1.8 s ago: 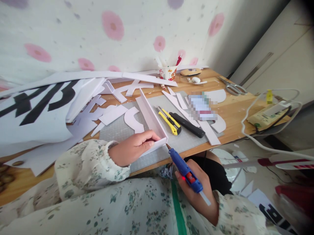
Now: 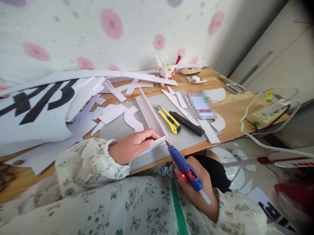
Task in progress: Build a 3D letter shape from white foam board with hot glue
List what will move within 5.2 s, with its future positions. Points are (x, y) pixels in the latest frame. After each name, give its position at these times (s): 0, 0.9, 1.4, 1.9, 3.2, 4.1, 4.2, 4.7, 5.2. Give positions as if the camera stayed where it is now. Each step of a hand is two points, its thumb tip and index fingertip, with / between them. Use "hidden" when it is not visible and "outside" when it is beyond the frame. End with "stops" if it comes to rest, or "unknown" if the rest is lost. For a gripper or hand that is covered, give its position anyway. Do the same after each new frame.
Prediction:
blue hot glue gun: (184, 167) (213, 144) (233, 97) hidden (236, 102) stops
right hand: (178, 171)/(181, 175) (199, 148)/(198, 140) (224, 101)/(227, 101) unknown

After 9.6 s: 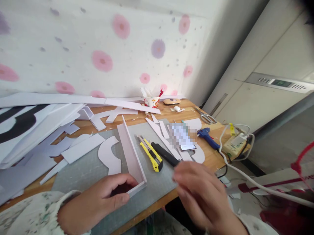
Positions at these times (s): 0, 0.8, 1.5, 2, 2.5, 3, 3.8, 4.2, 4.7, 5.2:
right hand: (183, 194)/(176, 184) (192, 133)/(187, 137) (187, 135)/(183, 136) (188, 134)/(185, 137) (187, 130)/(184, 127) (179, 129)/(177, 128) (180, 130)/(178, 127) (180, 129)/(179, 127) (192, 144)/(190, 146) (195, 153)/(196, 151)

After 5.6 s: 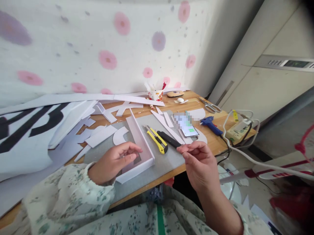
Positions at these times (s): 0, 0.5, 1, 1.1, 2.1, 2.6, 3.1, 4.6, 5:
left hand: (138, 153)/(141, 151) (146, 182)/(151, 183) (160, 184)/(162, 188) (159, 183)/(164, 184) (154, 191)/(158, 202) (158, 211)/(156, 226) outside (140, 167)/(149, 161) (140, 167)/(149, 162)
right hand: (184, 152)/(192, 147) (172, 172)/(181, 165) (167, 184)/(177, 175) (167, 184)/(177, 176) (167, 197)/(175, 189) (174, 202)/(175, 199) (169, 182)/(167, 177) (157, 173)/(152, 158) (157, 175)/(151, 158)

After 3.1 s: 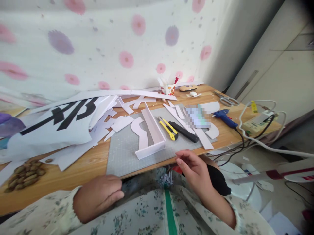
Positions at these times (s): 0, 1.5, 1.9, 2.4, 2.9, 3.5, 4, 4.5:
white foam board letter with side walls: (153, 129) (153, 127) (153, 126) (153, 126) (155, 128) (147, 138) (135, 153) (124, 142)
left hand: (123, 194)/(114, 200) (154, 147)/(161, 143) (154, 146)/(161, 144) (152, 148)/(159, 144) (149, 150)/(149, 154) (174, 179)/(173, 165) (115, 156)/(120, 142) (106, 141)/(112, 139)
right hand: (178, 159)/(176, 156) (168, 154)/(164, 141) (167, 155)/(163, 140) (168, 152)/(164, 140) (162, 170)/(157, 154) (167, 166)/(169, 150) (169, 151)/(166, 139) (189, 126)/(186, 123)

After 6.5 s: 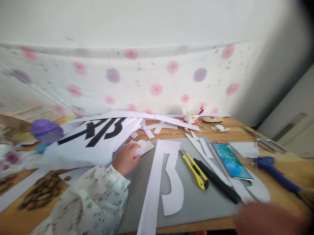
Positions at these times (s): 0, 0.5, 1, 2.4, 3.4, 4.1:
white foam board letter with side walls: (157, 178) (157, 178) (157, 178) (157, 172) (164, 172) (164, 172)
short rectangular white foam strip: (145, 148) (144, 146) (145, 147) (194, 189) (181, 191) (183, 192)
left hand: (140, 153)/(142, 147) (140, 154)/(140, 146) (140, 155)/(140, 146) (136, 193)/(149, 174) (164, 186)/(162, 186) (168, 188)/(167, 188)

